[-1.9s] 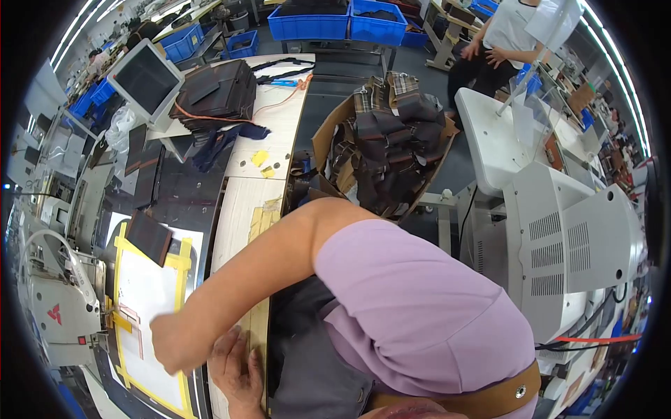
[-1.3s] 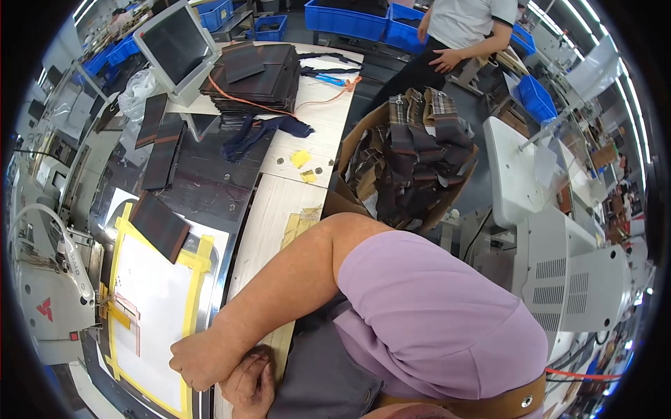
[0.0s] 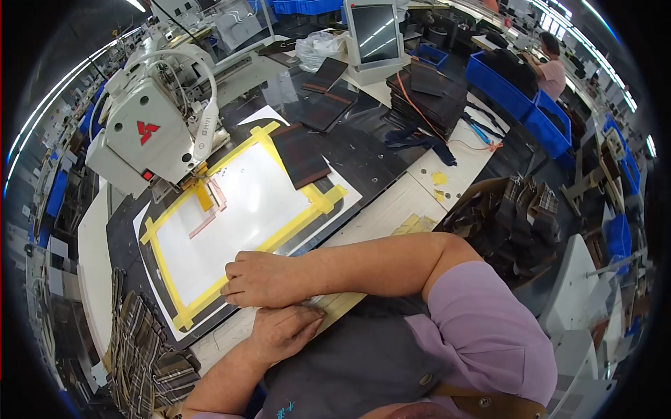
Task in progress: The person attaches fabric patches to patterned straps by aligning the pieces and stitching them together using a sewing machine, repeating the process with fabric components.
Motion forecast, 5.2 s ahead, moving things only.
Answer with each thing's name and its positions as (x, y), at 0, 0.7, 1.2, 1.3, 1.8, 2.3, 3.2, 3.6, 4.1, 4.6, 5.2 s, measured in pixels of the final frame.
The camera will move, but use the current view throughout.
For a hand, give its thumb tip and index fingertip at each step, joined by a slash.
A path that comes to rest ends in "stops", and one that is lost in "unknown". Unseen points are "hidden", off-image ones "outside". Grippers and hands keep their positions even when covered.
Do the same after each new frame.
left hand: (316, 320)/(320, 317) (275, 300)/(240, 291) (262, 294)/(255, 279) (271, 302)/(275, 290) (274, 309)/(293, 279) (189, 289)/(246, 264) (186, 283)/(239, 252) (183, 283)/(240, 264) (216, 235)/(276, 232) (234, 235)/(270, 265) (245, 223)/(272, 245)
right hand: (250, 301)/(235, 298) (250, 300)/(256, 291) (246, 305)/(245, 294) (254, 318)/(248, 306) (266, 353)/(227, 319) (244, 329)/(245, 313) (251, 332)/(273, 318) (258, 343)/(277, 325) (245, 308)/(262, 301) (251, 315)/(251, 315) (239, 302)/(245, 300)

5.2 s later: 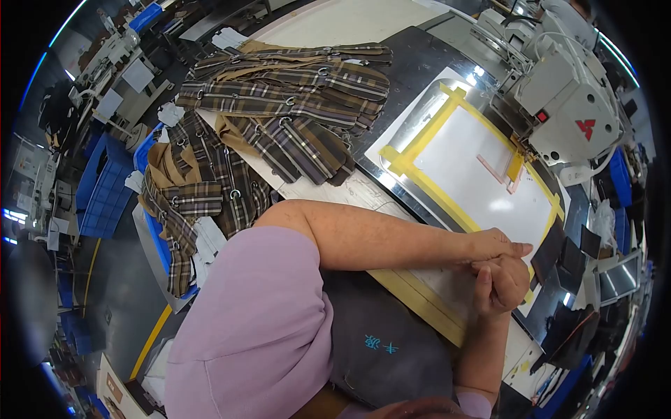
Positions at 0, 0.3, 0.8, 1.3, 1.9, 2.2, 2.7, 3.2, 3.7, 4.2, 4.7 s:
plaid strap with metal rings: (325, 53) (325, 53) (326, 52) (318, 37) (424, 127) (443, 136) (438, 126) (446, 112) (457, 112) stops
left hand: (529, 244)/(511, 270) (525, 165)/(520, 155) (349, 60)/(333, 43) (346, 24)/(339, 20) (477, 200)/(490, 198) (429, 127)/(453, 123) (457, 168)/(504, 170) (472, 151)/(506, 147) (485, 158)/(508, 143) (489, 164)/(501, 163) (491, 164)/(501, 164)
right hand: (484, 266)/(482, 268) (481, 240)/(479, 237) (468, 230)/(468, 228) (471, 232)/(471, 229) (502, 224)/(510, 202) (509, 220)/(520, 214) (508, 199)/(508, 193) (517, 196)/(518, 191) stops

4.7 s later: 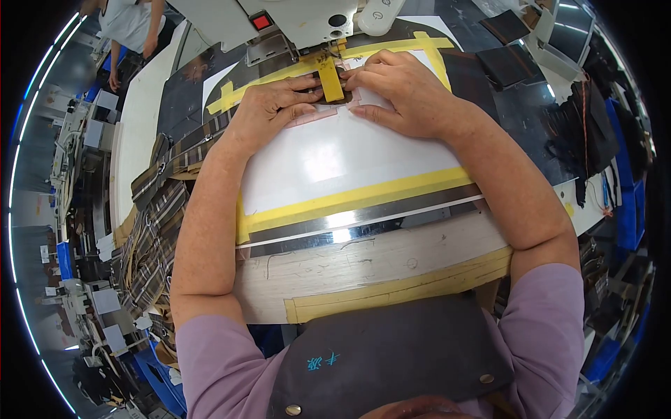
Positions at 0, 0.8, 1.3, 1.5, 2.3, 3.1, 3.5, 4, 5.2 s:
plaid strap with metal rings: (218, 129) (195, 137) (206, 138) (205, 137) (215, 142) (205, 138) stops
dark fabric patch with brown edges: (470, 81) (470, 81) (470, 81) (470, 81) (470, 91) (428, 101) (368, 88) (374, 75) (391, 96)
left hand: (307, 110)/(317, 94) (310, 111)/(311, 94) (314, 113)/(309, 85) (313, 112)/(309, 85) (302, 99)/(304, 83) (351, 95)/(347, 76) (332, 88)/(331, 90) (365, 107)/(355, 86) (343, 103)/(331, 84)
right hand: (357, 111)/(357, 91) (358, 107)/(356, 91) (361, 106)/(360, 93) (361, 106)/(360, 93) (465, 69)/(480, 62) (432, 97)/(463, 99) (368, 126)/(352, 54) (373, 110)/(352, 42) (408, 110)/(361, 92)

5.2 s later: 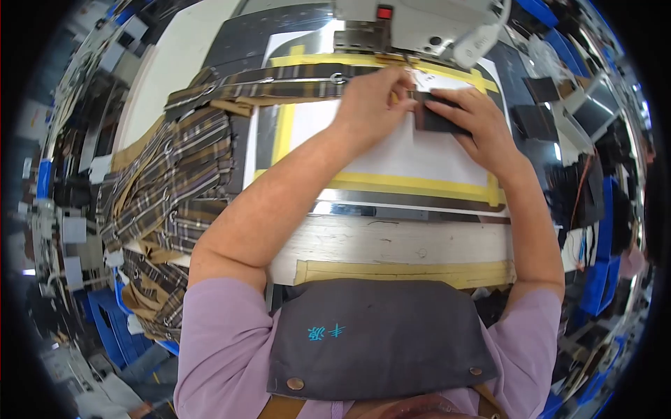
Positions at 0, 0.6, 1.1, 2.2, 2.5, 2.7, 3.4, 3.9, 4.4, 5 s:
plaid strap with metal rings: (281, 84) (297, 77) (304, 77) (299, 60) (297, 51) (289, 51) (308, 63) (273, 79) (268, 116) (281, 123)
dark fabric patch with brown edges: (440, 113) (434, 91) (437, 90) (430, 76) (423, 69) (423, 68) (436, 85) (397, 87) (146, 89) (155, 144)
left hand: (411, 104)/(407, 85) (397, 113)/(402, 88) (406, 132)/(410, 99) (398, 117)/(392, 76) (399, 98)/(394, 66) (390, 90)/(385, 63) (335, 83)/(311, 53) (244, 118)/(260, 81) (176, 74)/(171, 64) (381, 109)/(352, 110)
right hand: (456, 130)/(432, 102) (440, 95)/(417, 87) (433, 95)/(414, 88) (420, 74)/(413, 69) (424, 64)/(414, 58) (426, 64)/(414, 58) (442, 85)/(426, 68) (438, 127)/(436, 97) (366, 156)/(356, 147) (418, 131)/(422, 115)

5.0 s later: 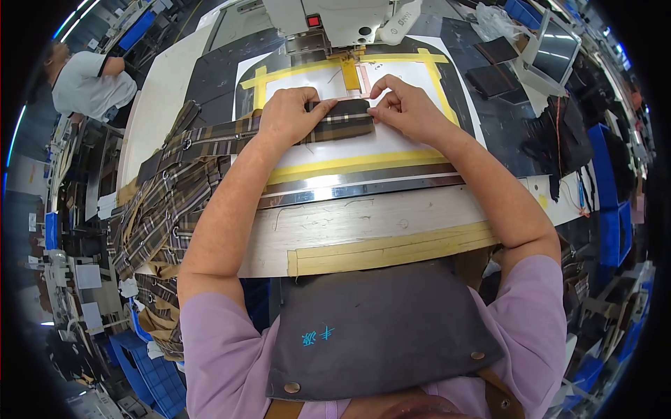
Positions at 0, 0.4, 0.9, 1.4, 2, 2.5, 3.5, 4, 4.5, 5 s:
plaid strap with metal rings: (250, 130) (249, 99) (256, 90) (254, 93) (254, 95) (279, 86) (264, 71) (276, 90) (303, 90) (303, 87)
dark fabric patch with brown edges: (152, 166) hidden hidden hidden hidden hidden (390, 116) (415, 78) (390, 93) (378, 84)
left hand: (335, 103)/(313, 110) (331, 73)/(314, 73) (331, 74)/(313, 73) (332, 74)/(311, 70) (331, 74)/(314, 72) (301, 93)/(267, 80) (230, 54)/(253, 49) (318, 152)/(329, 121) (367, 129)/(373, 121) (362, 129)/(366, 108)
right hand: (371, 112)/(373, 99) (372, 94)/(367, 84) (371, 99)/(368, 86) (374, 97)/(370, 87) (375, 98)/(373, 91) (376, 99)/(376, 89) (366, 91)/(349, 82) (417, 73)/(399, 60) (398, 97)/(375, 79) (382, 76)/(361, 71)

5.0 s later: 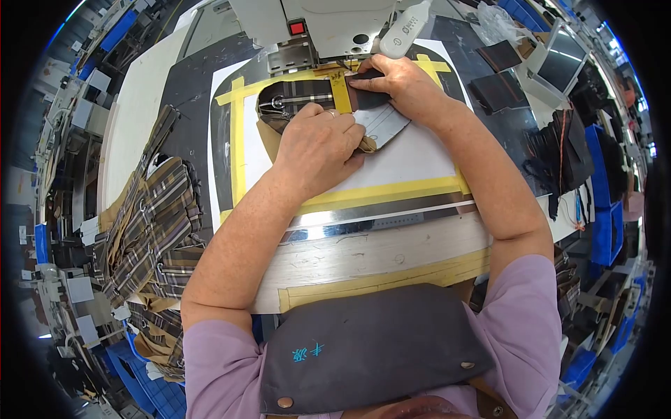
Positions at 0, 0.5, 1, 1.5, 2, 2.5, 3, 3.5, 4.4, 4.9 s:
plaid strap with metal rings: (285, 105) (286, 105) (291, 106) (288, 108) (289, 106) (287, 99) (323, 81) (324, 75) (386, 186) (588, 278)
dark fabric patch with brown edges: (370, 92) (369, 94) (367, 95) (369, 96) (376, 93) (372, 87) (370, 65) (371, 60) (470, 159) (608, 296)
plaid strap with metal rings: (156, 136) (156, 136) (156, 136) (156, 136) (156, 136) (156, 136) (156, 136) (143, 154) (196, 152) (249, 135)
left hand: (355, 155)/(359, 131) (366, 149)/(354, 111) (381, 153)/(360, 160) (373, 164)/(350, 111) (374, 161)/(355, 110) (368, 155)/(352, 110) (252, 132)/(247, 109) (164, 138)/(150, 134) (226, 114)/(230, 117) (271, 111)/(268, 117)
right hand: (377, 89)/(354, 84) (374, 90)/(351, 85) (384, 87)/(355, 83) (374, 89)/(354, 85) (379, 86)/(358, 80) (375, 79)/(356, 73) (371, 60)/(355, 56) (386, 58)/(366, 47) (470, 158)/(451, 141) (598, 288)/(610, 287)

